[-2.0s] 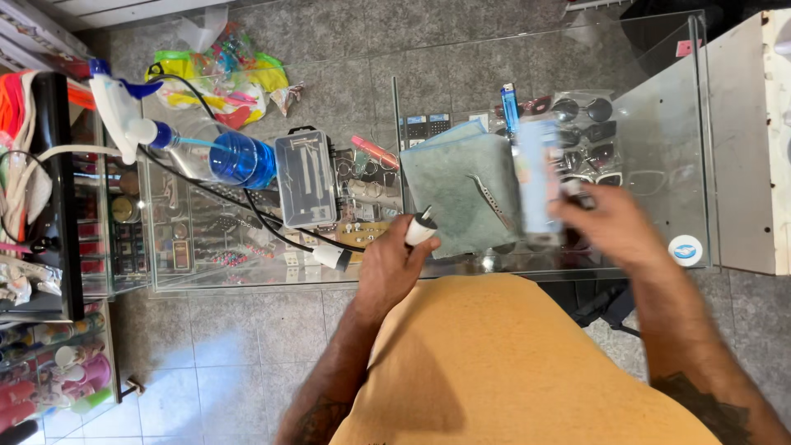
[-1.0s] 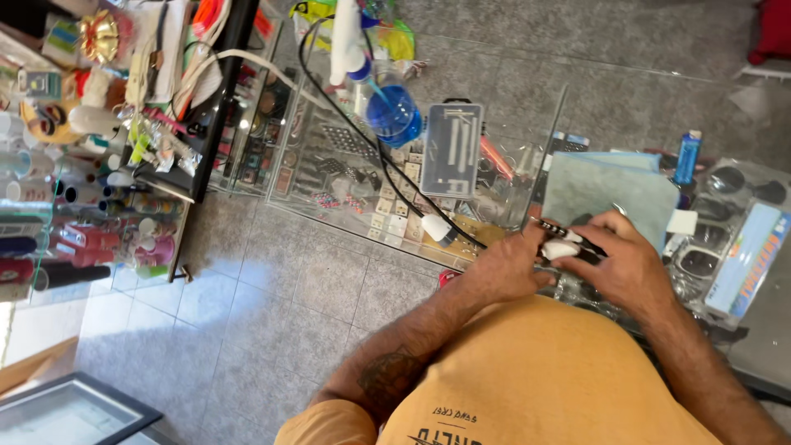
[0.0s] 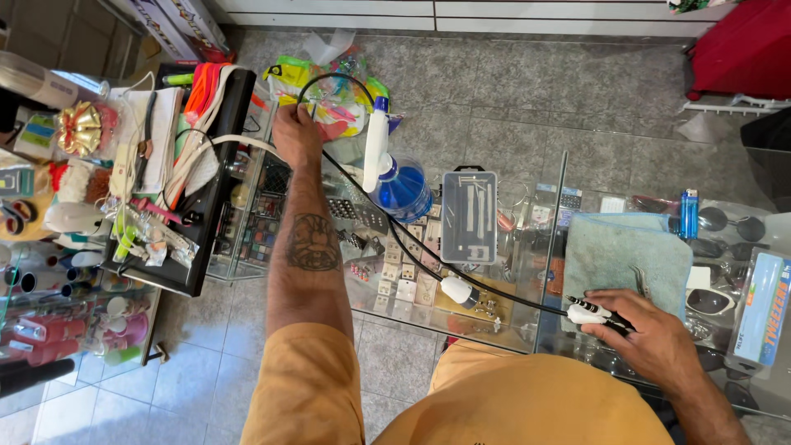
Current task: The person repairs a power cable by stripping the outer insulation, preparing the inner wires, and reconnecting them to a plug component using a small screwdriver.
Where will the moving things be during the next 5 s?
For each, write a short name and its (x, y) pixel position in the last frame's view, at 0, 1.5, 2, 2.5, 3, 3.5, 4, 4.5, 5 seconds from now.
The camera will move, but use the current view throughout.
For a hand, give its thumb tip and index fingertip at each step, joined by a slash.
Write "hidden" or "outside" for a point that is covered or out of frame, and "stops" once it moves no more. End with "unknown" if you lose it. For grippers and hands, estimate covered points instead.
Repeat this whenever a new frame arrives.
white plug with black power cable: (585, 314) (651, 297) (655, 295) (629, 264) (622, 263) (621, 265) (620, 265) (620, 264) (614, 267)
small black and silver screwdriver: (601, 313) (671, 287) outside outside (681, 310) (679, 310) (677, 310) (679, 309) (689, 311)
curved metal tweezers: (640, 283) (636, 271) outside outside stops
left hand: (300, 107)/(300, 109) (652, 311)/(641, 288) (647, 307)/(653, 287) (644, 278)/(621, 257) (643, 272)/(614, 256) (639, 273)/(614, 255) (639, 273)/(614, 256) (641, 274)/(614, 257) (629, 278)/(608, 255)
right hand: (585, 331)/(587, 302) (663, 308)/(684, 306) outside outside/(787, 330) (696, 331)/(690, 317) (696, 329)/(685, 317) (693, 329)/(683, 318) (695, 329)/(683, 321) (708, 329)/(696, 315)

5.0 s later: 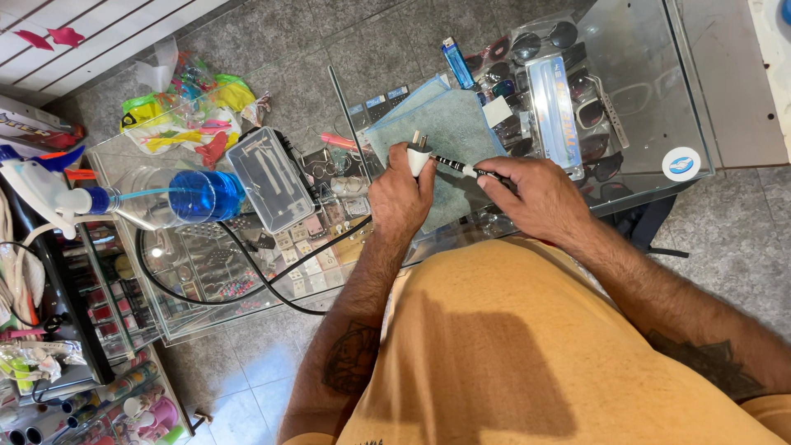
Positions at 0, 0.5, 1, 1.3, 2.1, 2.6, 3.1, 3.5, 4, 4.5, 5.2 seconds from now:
small black and silver screwdriver: (468, 169) (466, 165) (461, 159) (466, 162) (462, 158) (464, 157) (456, 152) (460, 155) (465, 157) (463, 155) (458, 154)
right hand: (486, 177)/(478, 169) (483, 174)/(472, 158) (481, 175)/(477, 164) (472, 173)/(482, 157) (472, 160)/(489, 168) (472, 166)/(478, 158) (475, 152)/(475, 150) (472, 161)/(484, 159) (468, 165)/(482, 159) (474, 152)/(479, 149) (460, 154)/(486, 154)

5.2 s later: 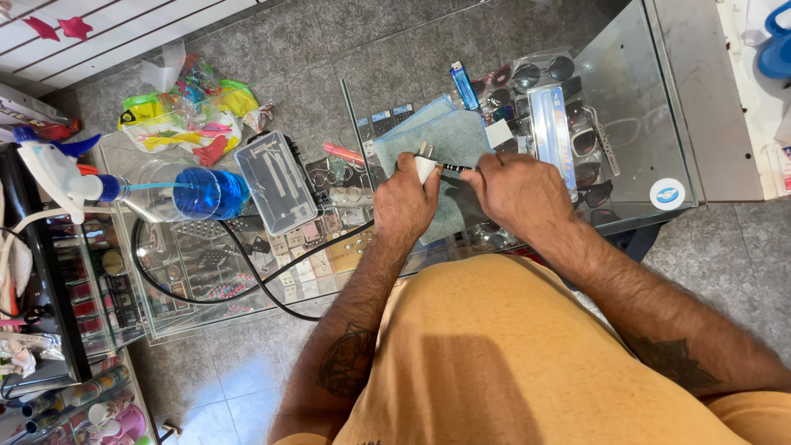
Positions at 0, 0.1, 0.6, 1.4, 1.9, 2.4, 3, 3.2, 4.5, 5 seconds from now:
right hand: (464, 169)/(488, 172) (471, 170)/(488, 173) (473, 178)/(485, 170) (472, 177)/(486, 174) (475, 183)/(477, 176) (468, 184)/(481, 165) (470, 175)/(483, 171) (481, 176)/(489, 170) (442, 172)/(449, 164) (435, 173)/(445, 170)

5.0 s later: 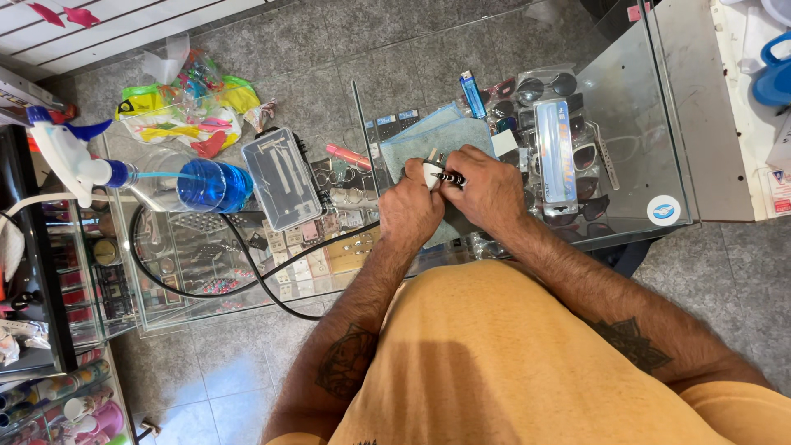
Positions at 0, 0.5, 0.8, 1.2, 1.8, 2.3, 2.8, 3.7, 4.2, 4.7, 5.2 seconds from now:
small black and silver screwdriver: (455, 179) (488, 199) (491, 201) (487, 205) (488, 205) (486, 199) (486, 197) (483, 193) (469, 178) (464, 173) (527, 91)
left hand: (437, 185)/(420, 172) (452, 177)/(427, 175) (455, 180)/(431, 177) (453, 180)/(429, 180) (454, 180)/(430, 181) (454, 182)/(428, 178) (452, 179)/(427, 178) (454, 181)/(427, 179) (444, 187)/(425, 180) stops
right hand: (441, 178)/(452, 176) (488, 212)/(473, 186) (485, 214)/(486, 208) (485, 214)/(484, 208) (488, 212)/(481, 211) (484, 208)/(487, 200) (483, 206)/(499, 196) (481, 204)/(493, 194) (454, 180)/(461, 176) (455, 177)/(466, 180) (514, 100)/(534, 89)

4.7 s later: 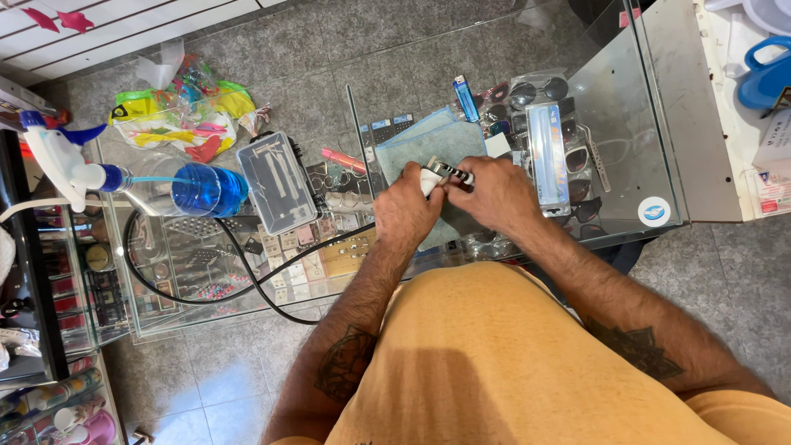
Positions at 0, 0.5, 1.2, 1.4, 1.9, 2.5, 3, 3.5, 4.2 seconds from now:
white plug with black power cable: (430, 182) (427, 185) (430, 202) (433, 203) (431, 201) (430, 218) (445, 285) stops
small black and silver screwdriver: (456, 174) (518, 94) (446, 191) stops
left hand: (438, 191)/(419, 182) (443, 190)/(418, 176) (426, 218)/(418, 189) (421, 214)/(415, 207) (420, 210)/(414, 204) (419, 233)/(421, 219) (452, 302)/(449, 279) (452, 295)/(451, 276) (457, 291)/(456, 270)
right hand: (449, 180)/(459, 183) (506, 104)/(525, 93) (435, 209)/(431, 187) (435, 217)/(432, 190) (425, 214)/(426, 190) (438, 241)/(428, 200) (459, 309)/(446, 266) (468, 285)/(462, 263) (462, 284)/(462, 281)

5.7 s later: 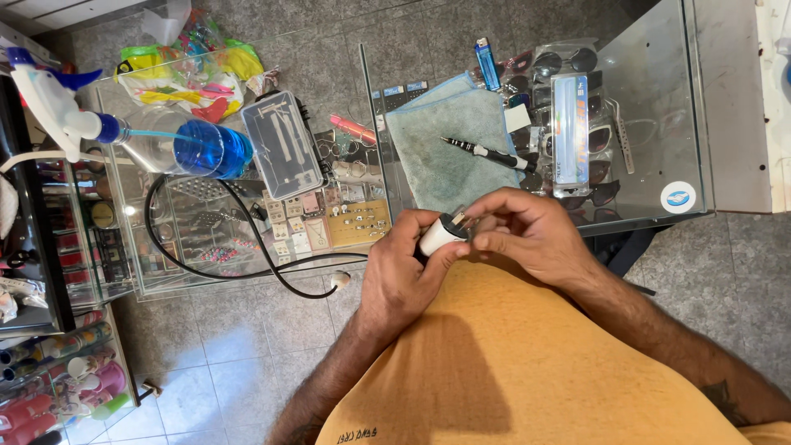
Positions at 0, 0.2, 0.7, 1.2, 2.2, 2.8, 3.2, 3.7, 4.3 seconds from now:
white plug with black power cable: (442, 235) (442, 234) (448, 236) (451, 230) (456, 235) (459, 230) (459, 227) (406, 187) (410, 217)
left hand: (464, 246)/(441, 221) (468, 243)/(436, 220) (463, 247)/(454, 231) (461, 238)/(453, 225) (470, 244)/(449, 215) (471, 242)/(449, 212) (471, 239)/(442, 214) (388, 176)/(414, 167) (425, 241)/(401, 189)
right hand: (476, 242)/(469, 218) (470, 234)/(464, 215) (471, 229)/(470, 224) (474, 217)/(476, 218) (470, 223)/(473, 224) (473, 212)/(479, 217) (473, 209)/(479, 216) (438, 230)/(428, 193) (450, 223)/(438, 228)

